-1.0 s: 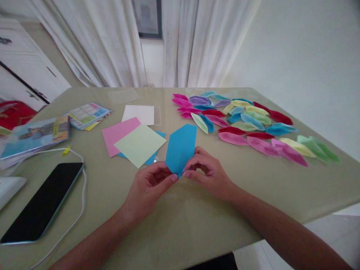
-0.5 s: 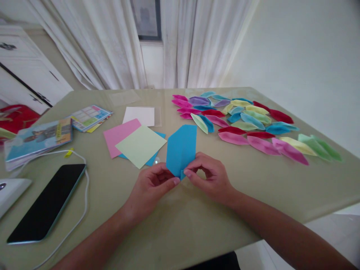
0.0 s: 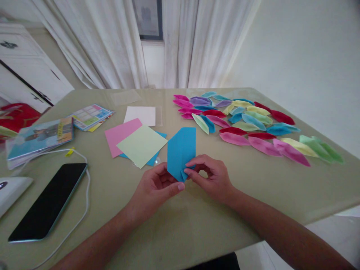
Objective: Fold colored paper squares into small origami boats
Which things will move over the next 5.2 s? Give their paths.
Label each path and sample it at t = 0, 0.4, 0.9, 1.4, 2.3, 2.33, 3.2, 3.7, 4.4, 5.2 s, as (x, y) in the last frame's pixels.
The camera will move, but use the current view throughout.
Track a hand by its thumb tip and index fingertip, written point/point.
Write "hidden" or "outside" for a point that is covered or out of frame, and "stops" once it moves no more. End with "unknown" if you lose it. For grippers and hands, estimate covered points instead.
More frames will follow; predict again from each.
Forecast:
blue folded origami paper: (181, 152) (182, 152) (182, 153) (182, 152) (183, 151) (182, 151) (180, 153) (177, 185) (190, 190) (188, 197)
left hand: (185, 184)/(183, 171) (182, 179)/(179, 176) (185, 181)/(182, 175) (185, 180)/(183, 174) (183, 176)/(184, 171) (183, 177)/(184, 171) (182, 176)/(179, 174) (171, 165)/(171, 170) (180, 177)/(180, 177) (177, 172)/(178, 177)
right hand: (186, 172)/(186, 168) (183, 174)/(186, 173) (185, 176)/(188, 175) (186, 174)/(188, 172) (187, 171)/(187, 168) (187, 171)/(188, 168) (186, 170)/(188, 187) (181, 184)/(194, 188) (183, 173)/(186, 170) (190, 179)/(180, 180)

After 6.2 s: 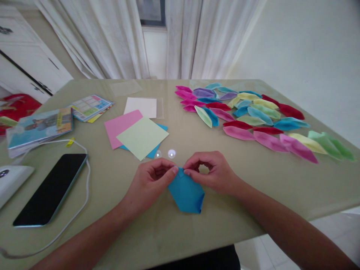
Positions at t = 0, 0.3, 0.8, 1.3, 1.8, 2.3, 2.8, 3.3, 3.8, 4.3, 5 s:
blue folded origami paper: (186, 191) (187, 193) (186, 192) (183, 196) (187, 201) (184, 195) (179, 174) (179, 159) (182, 152) (183, 146) (182, 146)
left hand: (180, 169)/(179, 172) (180, 171)/(180, 172) (181, 171)/(179, 175) (179, 168)/(178, 178) (182, 173)/(180, 185) (186, 177)/(182, 181) (178, 166)/(176, 165) (175, 164)/(168, 143) (173, 165)/(172, 151) (170, 161)/(164, 140) (172, 164)/(170, 153)
right hand: (185, 172)/(184, 171) (184, 171)/(186, 173) (185, 172)/(186, 176) (185, 175)/(189, 180) (181, 177)/(188, 180) (182, 177)/(191, 181) (185, 165)/(185, 150) (196, 143)/(193, 145) (195, 144)/(199, 131) (198, 140)/(197, 132) (198, 139)/(198, 132)

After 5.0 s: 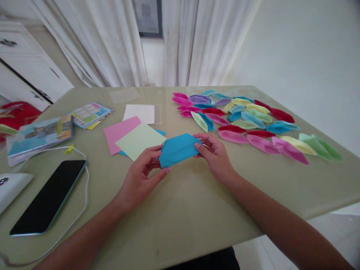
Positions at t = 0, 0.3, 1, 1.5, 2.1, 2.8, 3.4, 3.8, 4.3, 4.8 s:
blue folded origami paper: (179, 150) (176, 153) (178, 161) (174, 159) (174, 161) (171, 164) (175, 167) (176, 168) (175, 169) (174, 173)
left hand: (169, 168)/(167, 158) (166, 168)/(165, 169) (167, 167)/(165, 159) (166, 164)/(168, 155) (166, 165)/(164, 148) (161, 162)/(160, 158) (165, 165)/(170, 160) (167, 168)/(166, 163) (165, 163)/(164, 160) (165, 164)/(166, 163)
right hand: (194, 144)/(194, 137) (188, 152)/(187, 140) (177, 155)/(179, 152) (178, 168)/(177, 163) (172, 171)/(174, 162) (173, 167)/(177, 170) (173, 167)/(171, 163) (173, 166)/(171, 163) (172, 165)/(173, 161) (173, 163)/(177, 168)

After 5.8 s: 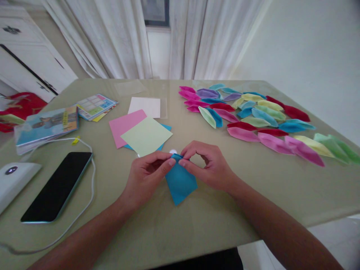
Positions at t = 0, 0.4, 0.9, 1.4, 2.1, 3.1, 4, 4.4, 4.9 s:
blue folded origami paper: (180, 180) (182, 190) (186, 185) (171, 148) (177, 158) (182, 160) (176, 150) (172, 157) (170, 156)
left hand: (175, 160)/(176, 158) (178, 166)/(181, 165) (179, 163)/(180, 168) (159, 145)/(151, 138) (175, 165)/(178, 143) (173, 165)/(176, 147) (180, 173)/(182, 152) (177, 168)/(170, 160) (172, 167)/(172, 152)
right hand: (181, 163)/(184, 164) (180, 161)/(180, 162) (181, 155)/(180, 155) (180, 153)/(182, 150) (179, 161)/(176, 145) (186, 150)/(179, 150) (187, 146)/(181, 148) (188, 151)/(179, 153) (186, 161)/(180, 166)

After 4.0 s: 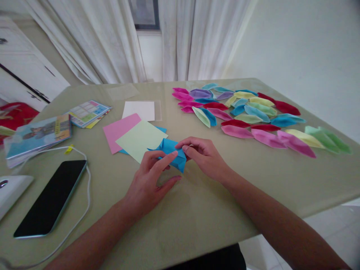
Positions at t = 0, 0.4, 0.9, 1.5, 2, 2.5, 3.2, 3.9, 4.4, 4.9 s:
blue folded origami paper: (170, 152) (167, 159) (164, 158) (172, 154) stops
left hand: (176, 174)/(176, 153) (172, 170)/(165, 162) (167, 169)/(166, 154) (166, 172)/(171, 152) (172, 170)/(172, 150) (166, 162)/(169, 161) (168, 163)/(168, 161) (170, 165)/(163, 143) (170, 162)/(170, 155) (166, 157)/(166, 158)
right hand: (181, 147)/(176, 149) (183, 152)/(173, 155) (181, 162)/(175, 168) (181, 164)/(175, 168) (184, 155)/(179, 159) (183, 158)/(177, 164) (181, 161)/(176, 167) (180, 160)/(175, 164) (175, 166)/(174, 160) (175, 163)/(174, 158)

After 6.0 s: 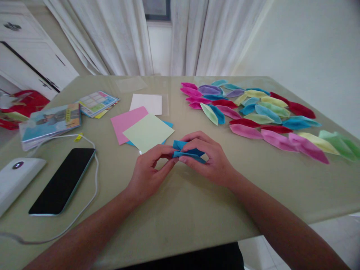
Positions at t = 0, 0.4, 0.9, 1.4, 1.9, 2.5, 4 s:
blue folded origami paper: (186, 152) (188, 165) (189, 170) (188, 171) (188, 175) (185, 174) (176, 144)
left hand: (177, 160)/(180, 153) (175, 157)/(174, 153) (176, 156)/(177, 154) (176, 158)/(175, 153) (177, 158)/(174, 152) (174, 153)/(174, 151) (167, 145)/(165, 151)
right hand: (180, 159)/(181, 153) (183, 157)/(181, 153) (182, 157)/(184, 154) (182, 158)/(181, 156) (181, 158)/(180, 157) (180, 155)/(181, 157) (189, 142)/(193, 145)

